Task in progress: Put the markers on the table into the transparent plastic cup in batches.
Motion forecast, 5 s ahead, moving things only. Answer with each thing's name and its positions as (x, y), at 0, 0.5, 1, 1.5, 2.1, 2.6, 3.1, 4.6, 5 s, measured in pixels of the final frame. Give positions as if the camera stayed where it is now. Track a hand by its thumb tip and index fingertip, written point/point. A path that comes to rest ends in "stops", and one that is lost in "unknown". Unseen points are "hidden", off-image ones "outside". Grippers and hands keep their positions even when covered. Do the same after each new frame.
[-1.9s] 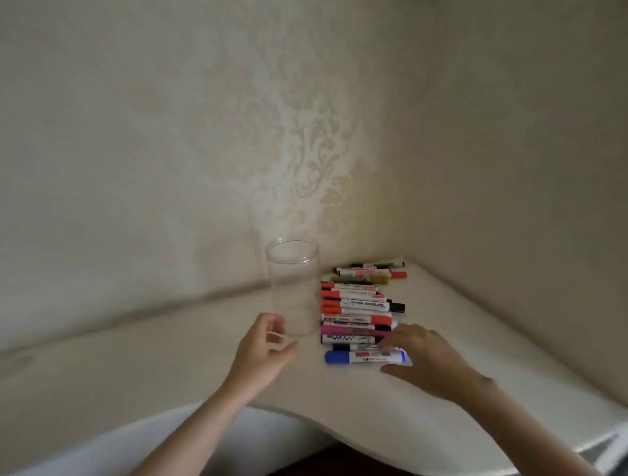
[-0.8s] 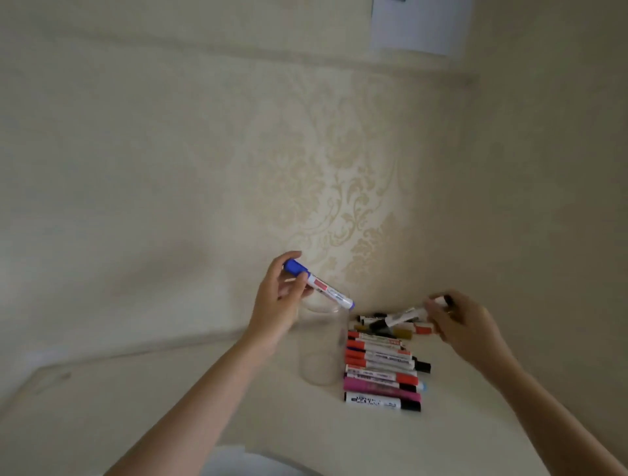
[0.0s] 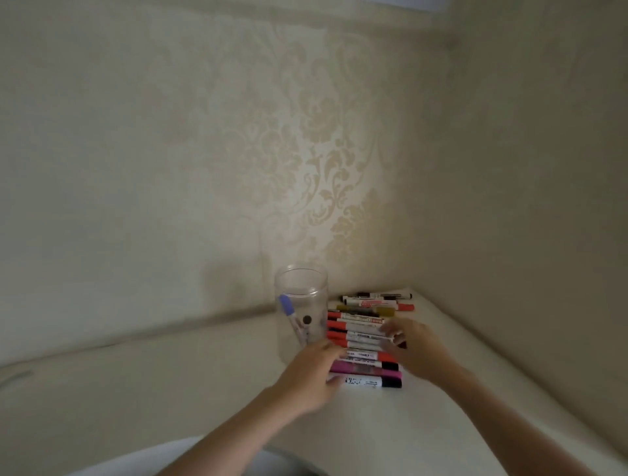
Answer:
pink and black-capped marker pair: (365, 376) (372, 390) (349, 352) (280, 256) hidden hidden (311, 319) stops
red-capped white marker: (371, 355) (366, 360) (378, 362) (363, 366) (373, 360) (364, 320) (284, 276) (286, 326) (286, 326)
red-capped white marker: (361, 345) (362, 351) (361, 351) (359, 351) (374, 346) (388, 340) (323, 217) (297, 270) (290, 336)
pair of slim white markers: (369, 363) (363, 367) (357, 371) (356, 371) (365, 372) (371, 363) (321, 250) (316, 270) (317, 306)
left hand: (346, 373)/(353, 355) (353, 398)/(351, 376) (331, 347)/(341, 338) (276, 245)/(274, 237) (361, 329)/(363, 318) (372, 327)/(373, 321) (287, 270)/(285, 252) (301, 273)/(295, 251) (297, 262)/(304, 260)
right hand: (379, 340)/(380, 331) (368, 371)/(367, 352) (376, 366)/(371, 346) (374, 380)/(368, 358) (386, 369)/(377, 357) (391, 342)/(383, 337) (337, 221)/(320, 215) (306, 266)/(309, 249) (348, 266)/(347, 264)

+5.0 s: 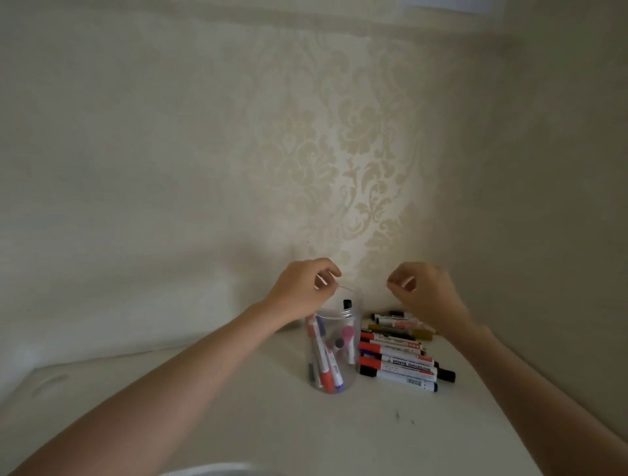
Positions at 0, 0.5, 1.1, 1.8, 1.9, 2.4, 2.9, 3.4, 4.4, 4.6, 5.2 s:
black-capped white marker: (420, 371) (428, 354) (438, 332) (327, 287) (323, 322) (323, 322) (323, 322) (323, 322) hidden hidden hidden
red-capped white marker: (397, 368) (416, 367) (441, 365) (350, 285) (345, 285) hidden hidden hidden hidden hidden hidden
black-capped marker with barcode: (398, 379) (398, 379) (398, 379) (398, 379) (398, 379) (398, 379) (403, 401) (350, 271) hidden hidden hidden
black and red marker pair: hidden hidden hidden (397, 375) (397, 375) (397, 375) (401, 373) (411, 384) (336, 286) (330, 298) (335, 301)
left hand: (332, 281)/(339, 279) (392, 380)/(412, 351) (423, 342)/(423, 340) (332, 281)/(329, 264) (331, 277)/(329, 258) (358, 279)/(361, 271) (388, 397)/(398, 387) (338, 246)/(338, 236) (341, 328)/(320, 279) (338, 328)/(321, 279) (389, 320)/(391, 309)
right hand: (386, 286)/(385, 284) (408, 380)/(408, 355) (452, 350)/(459, 340) (345, 263)/(354, 249) (343, 264)/(352, 253) (399, 361)/(399, 352) (409, 385)/(414, 368) (425, 395)/(424, 386) (336, 272)/(332, 261) (329, 296)/(327, 281) (413, 338)/(409, 331)

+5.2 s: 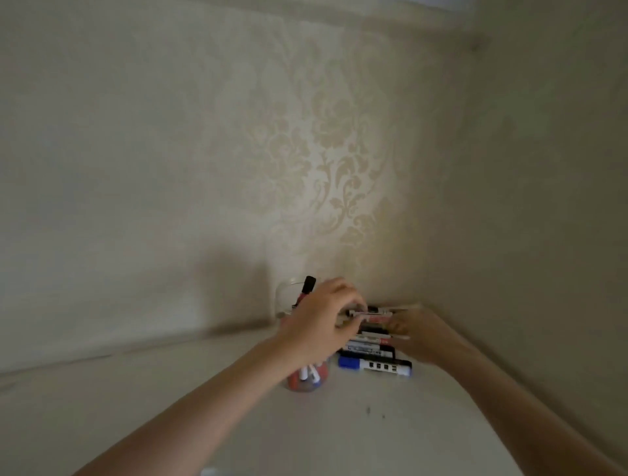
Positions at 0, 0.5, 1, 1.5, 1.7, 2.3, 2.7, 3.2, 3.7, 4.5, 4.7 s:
transparent plastic cup: (305, 353) (305, 353) (305, 353) (305, 353) (305, 353) (305, 353) (305, 353) (305, 353) (305, 339) (310, 354) (310, 355)
blue-capped marker with gold label: (375, 365) (379, 368) (383, 371) (350, 332) (350, 324) (281, 239) (280, 289) hidden hidden (284, 354) (284, 354)
all-black marker: (369, 356) (379, 356) (389, 357) (359, 341) (360, 336) (337, 248) (317, 287) (316, 287) (323, 280) (323, 292) (322, 277)
black-capped white marker: (366, 348) (367, 347) (368, 345) (369, 343) (370, 338) (342, 262) (325, 293) (324, 292) (330, 288) (331, 300) (330, 289)
left hand: (362, 316)/(364, 306) (380, 370)/(386, 343) (369, 368)/(382, 353) (371, 337)/(374, 333) (371, 332)/(373, 329) (303, 233)/(299, 254) (302, 272)/(299, 264) (297, 275)/(309, 268) (310, 277)/(313, 270) (309, 305)/(301, 298) (327, 319)/(315, 311)
right hand: (386, 334)/(383, 327) (394, 368)/(386, 355) (394, 332)/(384, 322) (385, 370)/(386, 353) (389, 328)/(379, 334) (349, 214)/(352, 222) (308, 268)/(322, 272) (313, 270)/(321, 266) (323, 265)/(327, 261) (321, 273)/(330, 272) (322, 258)/(328, 254)

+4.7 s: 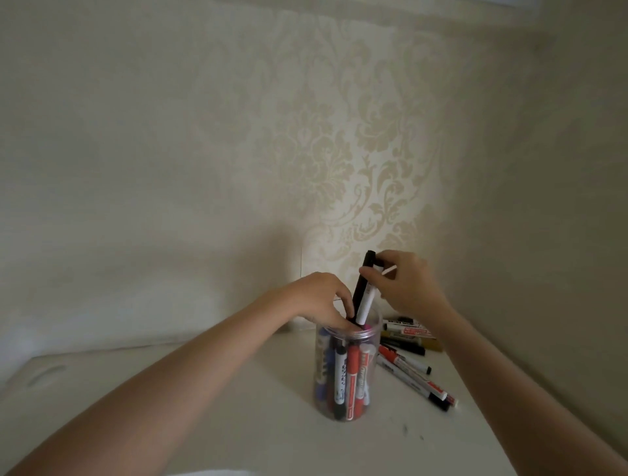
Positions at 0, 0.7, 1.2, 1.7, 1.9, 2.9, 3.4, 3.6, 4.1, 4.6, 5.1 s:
transparent plastic cup: (346, 365) (342, 361) (349, 362) (350, 359) (349, 357) (356, 354) stops
all-black marker: (361, 285) (345, 305) hidden hidden hidden (389, 282) (387, 277) (394, 274) (385, 282) (382, 278) (341, 273)
black-capped white marker: (369, 297) (355, 304) hidden hidden hidden (392, 292) (397, 279) (410, 268) (398, 275) (399, 271) (386, 265)
left hand: (365, 329)/(352, 320) (337, 287)/(345, 292) (376, 355)/(340, 273) (364, 348)/(337, 269) (349, 347)/(338, 274) (374, 331)/(364, 321) (368, 318)/(363, 308) (372, 322)/(369, 308) (366, 349)/(368, 323) (355, 303)/(364, 297) (353, 282)/(356, 262)
right hand: (362, 265)/(368, 261) (349, 266)/(353, 267) (363, 291)/(357, 287) (340, 311)/(340, 306) (353, 305)/(357, 304) (381, 264)/(384, 255) (379, 262)/(400, 279) (393, 249)/(409, 271) (386, 257)/(405, 275) (382, 252)/(404, 274) (375, 246)/(380, 257)

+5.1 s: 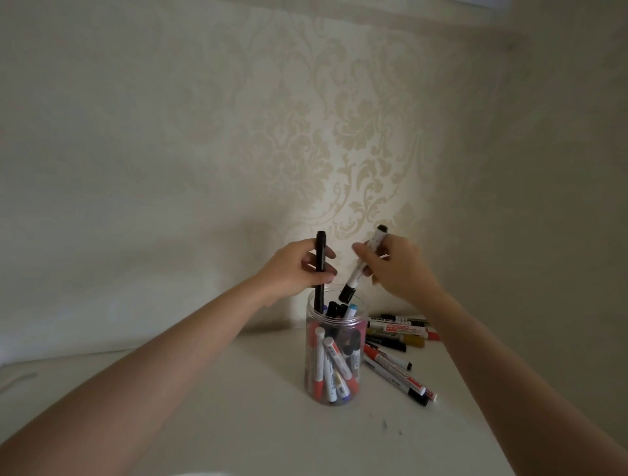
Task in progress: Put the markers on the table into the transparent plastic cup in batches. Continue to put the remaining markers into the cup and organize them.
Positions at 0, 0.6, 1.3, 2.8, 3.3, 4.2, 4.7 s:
transparent plastic cup: (335, 350) (335, 350) (334, 347) (348, 346) (336, 349) (326, 327) (307, 347)
all-black marker: (320, 272) (322, 281) (353, 312) hidden hidden hidden hidden
black-capped white marker: (363, 263) (337, 305) hidden hidden hidden hidden hidden
black-capped white marker with black lettering: (395, 381) (395, 381) (395, 381) (395, 381) (305, 462) (376, 413) (376, 413)
left hand: (331, 280)/(334, 260) (320, 267)/(322, 246) (342, 353)/(319, 280) (345, 389)/(336, 310) (325, 445)/(304, 370) (283, 323)/(282, 320) (284, 313)/(293, 294)
right hand: (352, 244)/(358, 255) (334, 273)/(340, 270) (458, 421)/(458, 410) (349, 325)/(366, 294) (356, 324)/(347, 314) (344, 299)/(336, 297) (317, 299)/(319, 287)

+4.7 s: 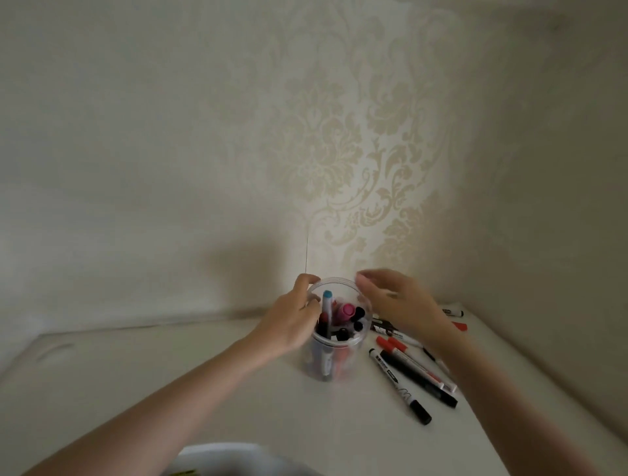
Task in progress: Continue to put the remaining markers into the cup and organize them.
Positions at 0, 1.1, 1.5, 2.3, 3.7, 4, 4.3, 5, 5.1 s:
transparent plastic cup: (337, 329) (334, 332) (338, 328) (333, 331) (328, 322) (334, 318) (339, 318) (328, 309) (332, 313)
black-capped white marker with black lettering: (399, 386) (399, 386) (399, 386) (399, 386) (397, 376) (419, 338) (366, 313) (332, 292) (334, 293)
long black marker: (418, 379) hidden hidden hidden (402, 372) hidden hidden hidden hidden
left hand: (313, 296)/(321, 278) (326, 311)/(346, 310) (321, 301)/(315, 303) (331, 344)/(310, 330) (332, 357)/(323, 289) (338, 351)/(327, 287) (344, 353)/(335, 286) (333, 347)/(322, 281) (337, 350)/(326, 281)
right hand: (352, 282)/(350, 271) (330, 366)/(339, 293) (332, 364)/(345, 294) (329, 380)/(338, 297) (397, 384)/(402, 348) (420, 357)/(410, 327) (379, 319)/(379, 303) (368, 302)/(351, 286) (363, 300)/(349, 284)

